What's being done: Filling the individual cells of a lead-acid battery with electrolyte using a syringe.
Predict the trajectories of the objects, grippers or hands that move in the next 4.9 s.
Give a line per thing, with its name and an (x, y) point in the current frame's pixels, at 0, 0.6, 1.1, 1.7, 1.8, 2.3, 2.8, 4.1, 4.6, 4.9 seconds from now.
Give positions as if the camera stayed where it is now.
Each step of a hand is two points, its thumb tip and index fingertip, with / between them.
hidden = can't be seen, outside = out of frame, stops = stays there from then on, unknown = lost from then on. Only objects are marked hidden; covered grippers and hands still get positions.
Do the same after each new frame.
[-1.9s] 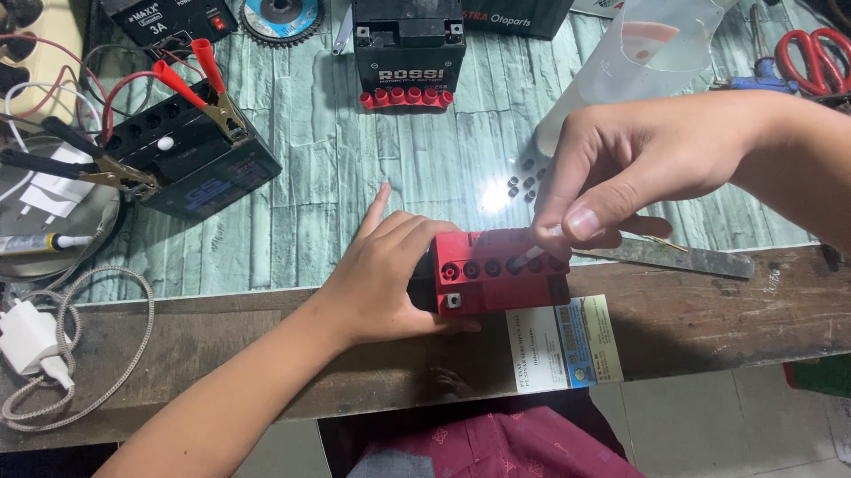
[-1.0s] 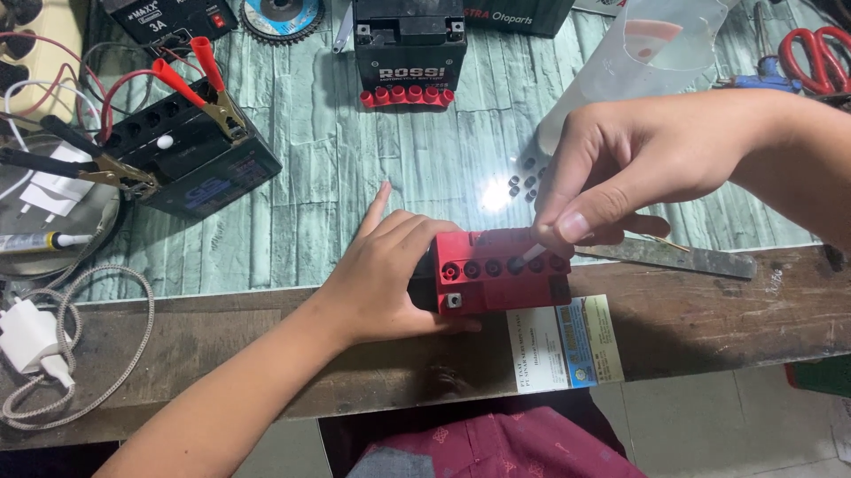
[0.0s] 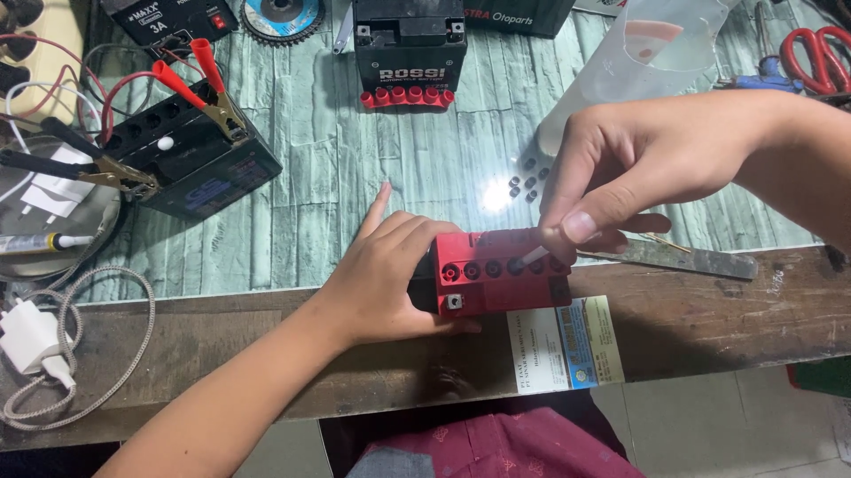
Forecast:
thin clear syringe with white plunger: (543, 250) (541, 246) (555, 249) (757, 88) (777, 30) outside outside (707, 1) (684, 20) (682, 22)
left hand: (475, 327)/(458, 236) (476, 330)/(459, 237) (475, 328)/(457, 236) (477, 341)/(471, 227) (463, 339)/(477, 220) (477, 164)/(481, 177) (793, 0)/outside (701, 28)/(694, 25) (697, 33)/(683, 31) (695, 34)/(676, 34)
right hand: (565, 242)/(603, 270) (565, 240)/(573, 269) (575, 268)/(535, 241) (804, 99)/(801, 77) (812, 80)/(815, 66) outside outside outside (709, 3)/(713, 4) (701, 8)/(709, 16)

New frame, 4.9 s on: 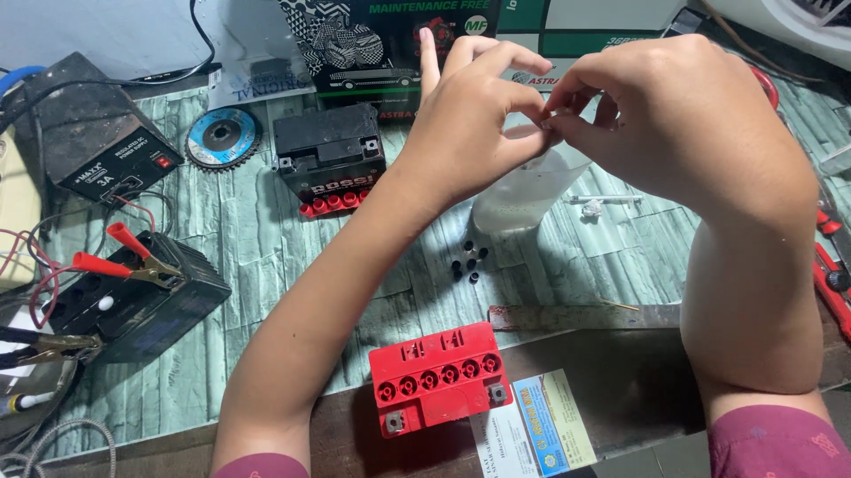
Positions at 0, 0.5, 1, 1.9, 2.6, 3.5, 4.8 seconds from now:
left hand: (560, 134)/(546, 133) (560, 135)/(547, 138) (557, 136)/(546, 140) (556, 137)/(533, 142) (558, 141)/(535, 144) (559, 143)/(535, 144) (559, 151)/(537, 142)
right hand: (557, 114)/(567, 119) (557, 108)/(563, 120) (555, 104)/(558, 117) (566, 76)/(567, 87) (584, 57)/(585, 78) (583, 34)/(587, 52) (586, 33)/(585, 38)

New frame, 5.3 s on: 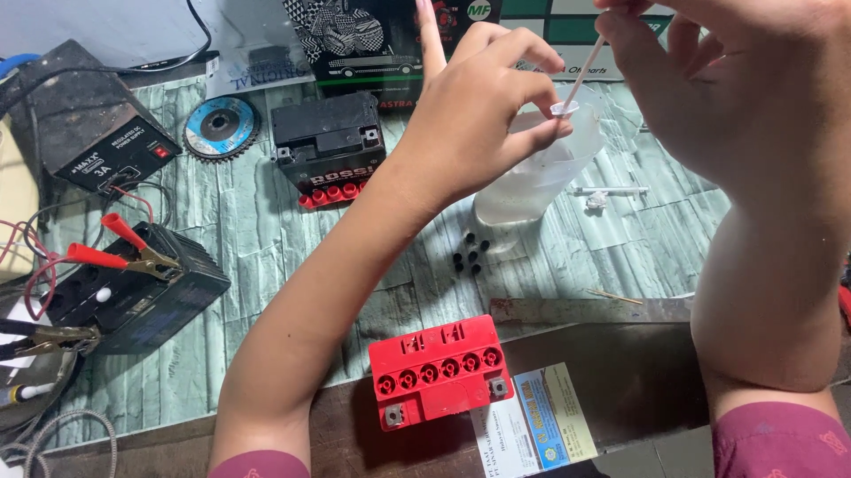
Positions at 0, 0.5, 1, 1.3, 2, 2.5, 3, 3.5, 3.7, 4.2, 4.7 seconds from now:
thin clear syringe with white plunger: (565, 108) (573, 104) (585, 93) (585, 93) (586, 87) (587, 100) (579, 112) (594, 120) (599, 121) stops
left hand: (571, 128)/(543, 126) (573, 120)/(549, 127) (574, 122)/(553, 124) (575, 121)/(552, 121) (574, 116)/(556, 116) (576, 123)/(558, 123) (576, 133)/(557, 127) stops
right hand: (621, 3)/(614, 15) (652, 2)/(670, 18) outside/(698, 37) outside/(684, 20) outside/(705, 43) outside/(589, 89) (688, 51)/(577, 106) (712, 74)/(586, 119) (727, 72)/(589, 118) (724, 78)/(588, 116) (742, 73)/(589, 113)

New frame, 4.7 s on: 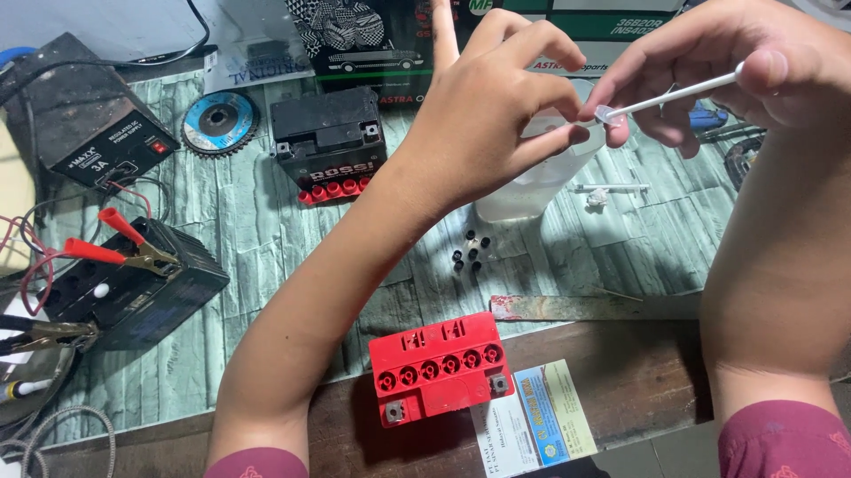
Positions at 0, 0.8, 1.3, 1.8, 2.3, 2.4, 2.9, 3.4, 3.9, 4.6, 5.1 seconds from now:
thin clear syringe with white plunger: (608, 116) (609, 115) (611, 115) (610, 115) (636, 95) (654, 97) (730, 107) (701, 120) (708, 117) (699, 123) (694, 125)
left hand: (589, 133)/(562, 129) (590, 135)/(564, 129) (590, 136)/(565, 127) (587, 134)/(563, 126) (574, 127)/(554, 125) (565, 144)/(541, 140) (374, 335)/(404, 268) (410, 474)/(403, 325) (423, 442)/(406, 332) stops
right hand: (754, 66)/(594, 109) (757, 67)/(595, 111) (763, 67)/(596, 109) (770, 64)/(597, 113) (842, 50)/(622, 90) outside/(643, 88) outside/(726, 100) outside/(702, 111) outside/(707, 108) (844, 120)/(696, 112) (840, 123)/(698, 113)

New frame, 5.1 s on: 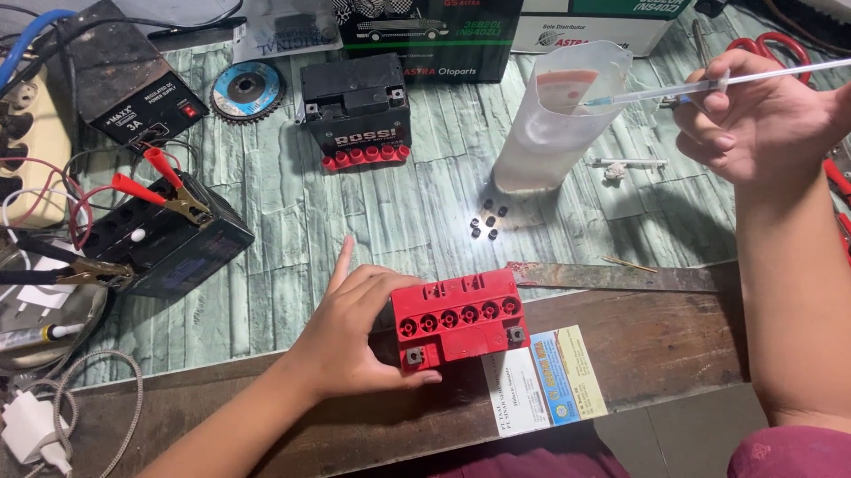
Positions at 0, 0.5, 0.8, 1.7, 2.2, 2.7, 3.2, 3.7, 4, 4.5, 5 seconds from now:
thin clear syringe with white plunger: (714, 85) (710, 85) (722, 77) (712, 86) (725, 76) (715, 82) (696, 88) (707, 87) (720, 80) stops
right hand: outside/(718, 75) outside/(712, 73) outside/(727, 68) (849, 78)/(713, 76) outside/(733, 66) (846, 72)/(721, 74) (842, 78)/(704, 79) (842, 83)/(711, 80) (844, 75)/(722, 74) stops

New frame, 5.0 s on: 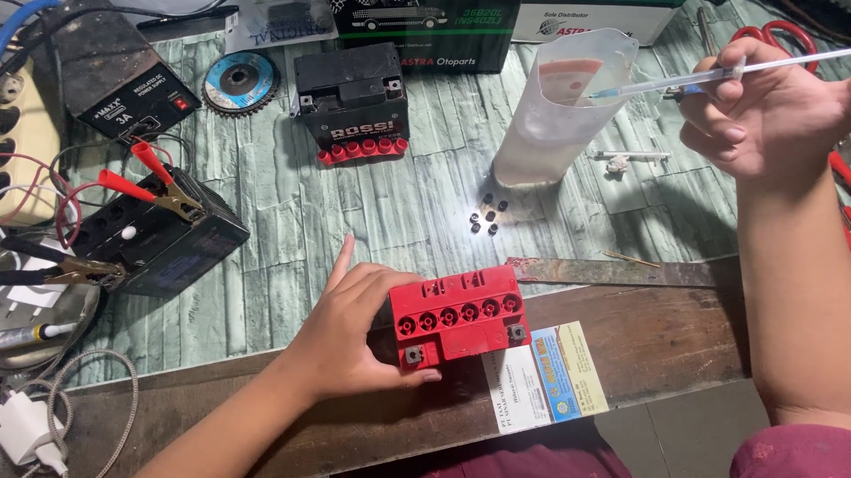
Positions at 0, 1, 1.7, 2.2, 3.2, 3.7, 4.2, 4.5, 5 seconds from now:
thin clear syringe with white plunger: (729, 72) (727, 73) (725, 73) (720, 75) (728, 69) (718, 147) (636, 250) (579, 270) (561, 271)
right hand: outside/(727, 66) outside/(723, 67) outside/(727, 67) (849, 71)/(719, 68) outside/(733, 64) (790, 121)/(714, 145) (723, 190)/(635, 245) (665, 213)/(581, 261) (632, 214)/(566, 268)

